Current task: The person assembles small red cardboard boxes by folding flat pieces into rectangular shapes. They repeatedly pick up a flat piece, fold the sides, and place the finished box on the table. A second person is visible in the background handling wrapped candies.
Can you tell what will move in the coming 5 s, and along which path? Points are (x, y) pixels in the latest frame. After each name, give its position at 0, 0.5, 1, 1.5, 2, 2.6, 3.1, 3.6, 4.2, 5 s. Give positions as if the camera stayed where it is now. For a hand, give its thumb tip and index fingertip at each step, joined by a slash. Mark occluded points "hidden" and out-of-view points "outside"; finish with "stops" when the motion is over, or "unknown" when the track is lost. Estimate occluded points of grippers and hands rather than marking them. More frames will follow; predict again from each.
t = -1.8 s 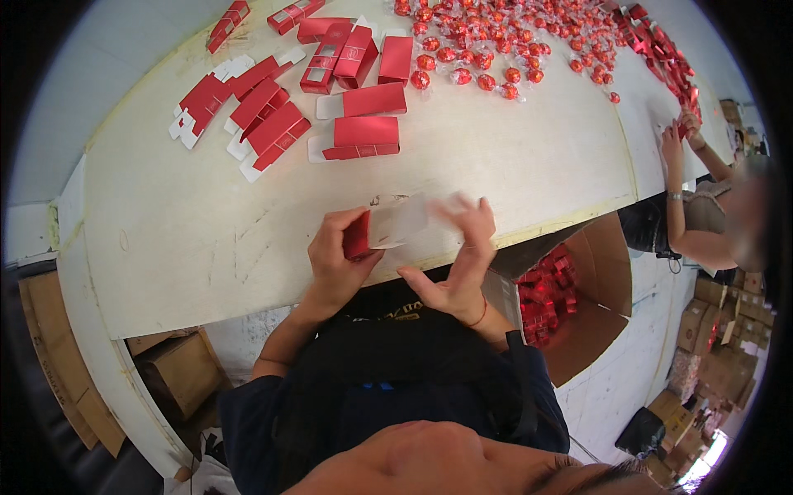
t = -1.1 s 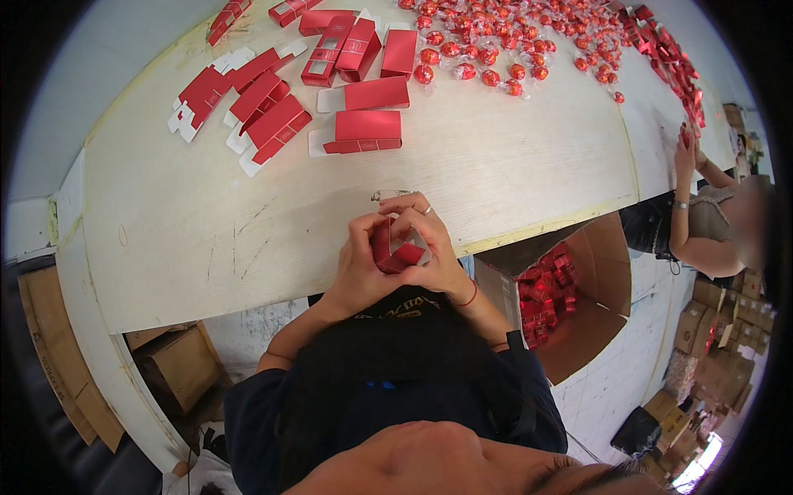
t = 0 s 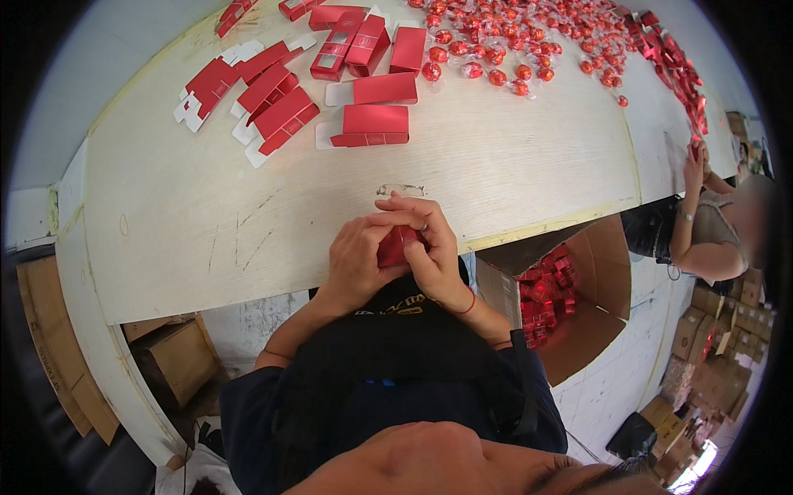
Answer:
red cardboard box: (395, 246) (394, 240) (393, 235) (396, 239) (397, 242) (399, 238) (401, 243) (401, 238) (405, 237) (396, 226)
left hand: (412, 259)/(392, 224) (409, 251)/(400, 226) (414, 252)/(400, 224) (411, 257)/(397, 207) (410, 255)/(393, 211) (418, 250)/(390, 233) (422, 259)/(398, 238) (413, 255)/(395, 219) (405, 251)/(398, 217) (404, 238)/(384, 208)
right hand: (411, 237)/(394, 201) (383, 246)/(376, 194) (406, 248)/(398, 203) (414, 239)/(408, 198) (413, 246)/(402, 207) (413, 227)/(403, 208) (414, 226)/(407, 217) (418, 223)/(413, 214) (427, 222)/(421, 210) (404, 238)/(418, 202)

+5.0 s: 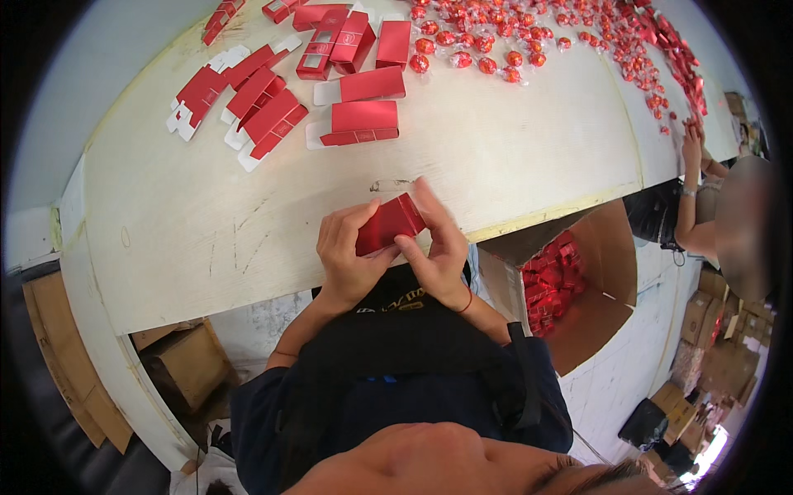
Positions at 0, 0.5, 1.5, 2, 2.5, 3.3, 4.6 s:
red cardboard box: (389, 224) (367, 142) (294, 31) stops
red cardboard box: (200, 93) (200, 93) (188, 113) (346, 140) (337, 170) (334, 193) (366, 237)
red cardboard box: (363, 121) (334, 116) hidden hidden hidden hidden hidden
red cardboard box: (372, 84) (358, 72) hidden hidden hidden hidden hidden
left hand: (400, 235)/(378, 206) (280, 160)/(234, 111) (185, 126)/(187, 125) (307, 133)/(289, 119) (358, 173)/(340, 151) (335, 180)/(307, 162) (398, 261)/(376, 198)
right hand: (399, 235)/(413, 199) (368, 160)/(390, 72) (362, 120)/(360, 96) (339, 179)/(310, 135) (341, 197)/(323, 161) (341, 204)/(329, 146) (385, 152)/(378, 141)

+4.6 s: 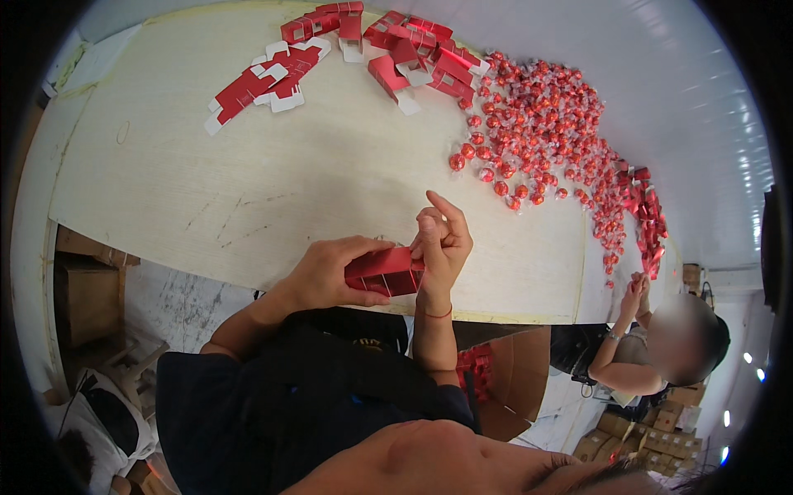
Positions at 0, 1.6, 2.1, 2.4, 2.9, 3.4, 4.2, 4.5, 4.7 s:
red cardboard box: (384, 271) (383, 271) (372, 271) (371, 278) (365, 254) (363, 264) (364, 262) (367, 266) (347, 242)
left hand: (386, 303)/(389, 246) (382, 299)/(389, 241) (380, 292)/(384, 258) (376, 297)/(385, 259) (366, 279)/(373, 229) (364, 286)/(377, 238) (360, 276)/(376, 234) (364, 282)/(377, 236) (349, 265)/(359, 214)
right hand: (422, 216)/(419, 205) (414, 206)/(417, 205) (394, 207)/(385, 208) (396, 208)/(382, 213) (398, 248)/(393, 238) (391, 262)/(396, 255) (389, 265)/(394, 252) (386, 254)/(385, 219) (363, 254)/(369, 222)

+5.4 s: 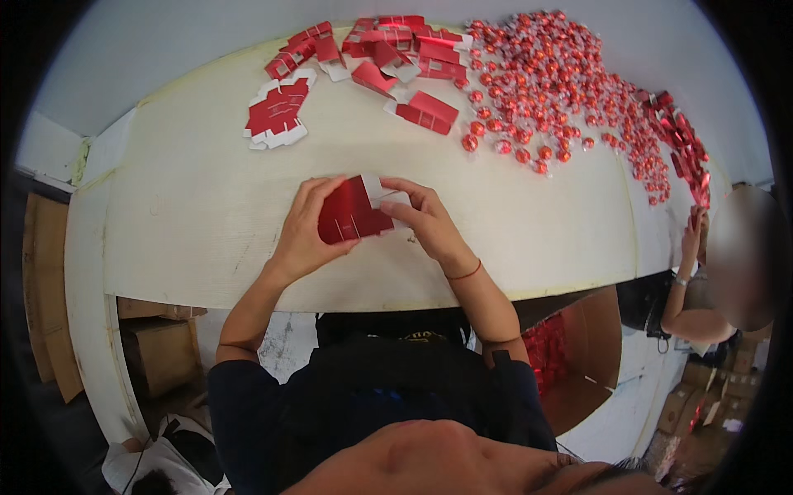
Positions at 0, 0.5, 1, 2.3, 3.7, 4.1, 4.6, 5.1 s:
red cardboard box: (352, 212) (373, 257) (376, 268) (417, 279) (417, 302) (417, 307) (396, 286) (386, 245)
left hand: (348, 238)/(337, 175) (362, 282)/(374, 221) (368, 282)/(379, 247) (409, 256)/(416, 250) (426, 330)/(422, 278) (426, 335)/(423, 281) (409, 315)/(403, 265) (387, 267)/(391, 212)
right hand: (387, 210)/(380, 194) (399, 257)/(387, 250) (394, 252)/(388, 243) (432, 282)/(415, 258) (454, 269)/(444, 289) (426, 259)/(423, 274) (420, 265)/(385, 264) (392, 264)/(393, 211)

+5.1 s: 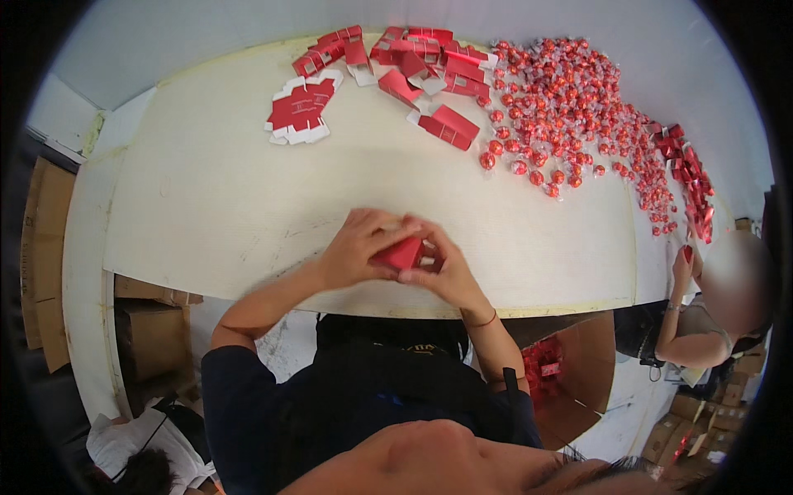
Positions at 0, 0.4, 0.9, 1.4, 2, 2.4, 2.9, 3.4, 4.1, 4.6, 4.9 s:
red cardboard box: (399, 252) (436, 128) stops
red cardboard box: (299, 106) (301, 105) (289, 113) (443, 231) (416, 268) (401, 285) (415, 270) (449, 273) (443, 279) (435, 297) (431, 298)
left hand: (399, 274)/(409, 220) (298, 117)/(273, 100) (278, 119)/(262, 117) (392, 218)/(388, 210) (397, 259)/(395, 257) (389, 278)/(393, 272) (392, 268)/(393, 258) (431, 281)/(438, 242) (442, 303)/(441, 255) (442, 321)/(441, 265) (441, 325)/(436, 266)
right hand: (405, 271)/(410, 219) (432, 214)/(454, 188) (421, 218)/(432, 196) (402, 251)/(408, 200) (397, 301)/(392, 253) (394, 324)/(377, 279) (394, 304)/(400, 249) (409, 291)/(428, 256) (429, 288)/(449, 249) (460, 289)/(449, 275) (452, 287)/(447, 278)

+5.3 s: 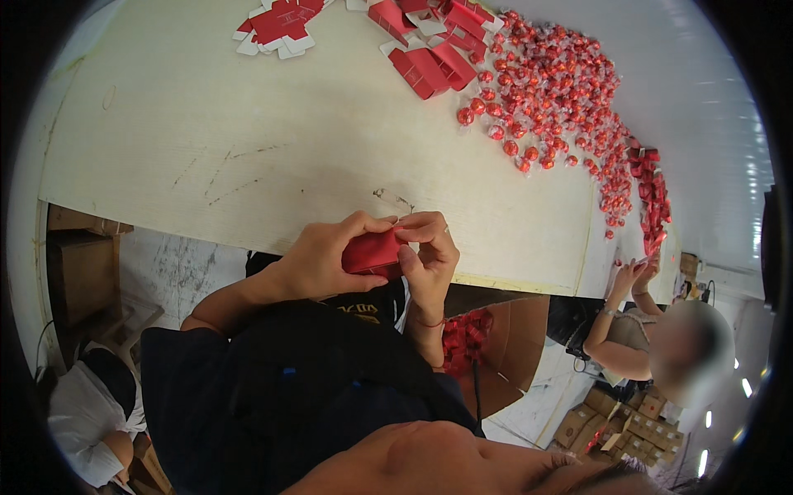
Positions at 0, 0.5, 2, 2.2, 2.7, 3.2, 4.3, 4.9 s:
red cardboard box: (374, 252) (368, 241) (410, 102) stops
red cardboard box: (281, 20) (281, 20) (306, 112) (319, 135) (317, 161) (362, 185) (370, 241) (375, 252)
left hand: (381, 284)/(385, 226) (377, 260)/(378, 211) (297, 105)/(285, 93) (311, 122)/(305, 107) (317, 127)/(319, 117) (345, 204)/(359, 178) (374, 284)/(368, 190) (377, 286)/(368, 224)
right hand: (398, 249)/(401, 237) (393, 242)/(391, 213) (336, 181)/(368, 136) (307, 165)/(352, 113) (311, 156)/(344, 115) (340, 228)/(345, 175) (390, 234)/(382, 204) (426, 252)/(404, 244)

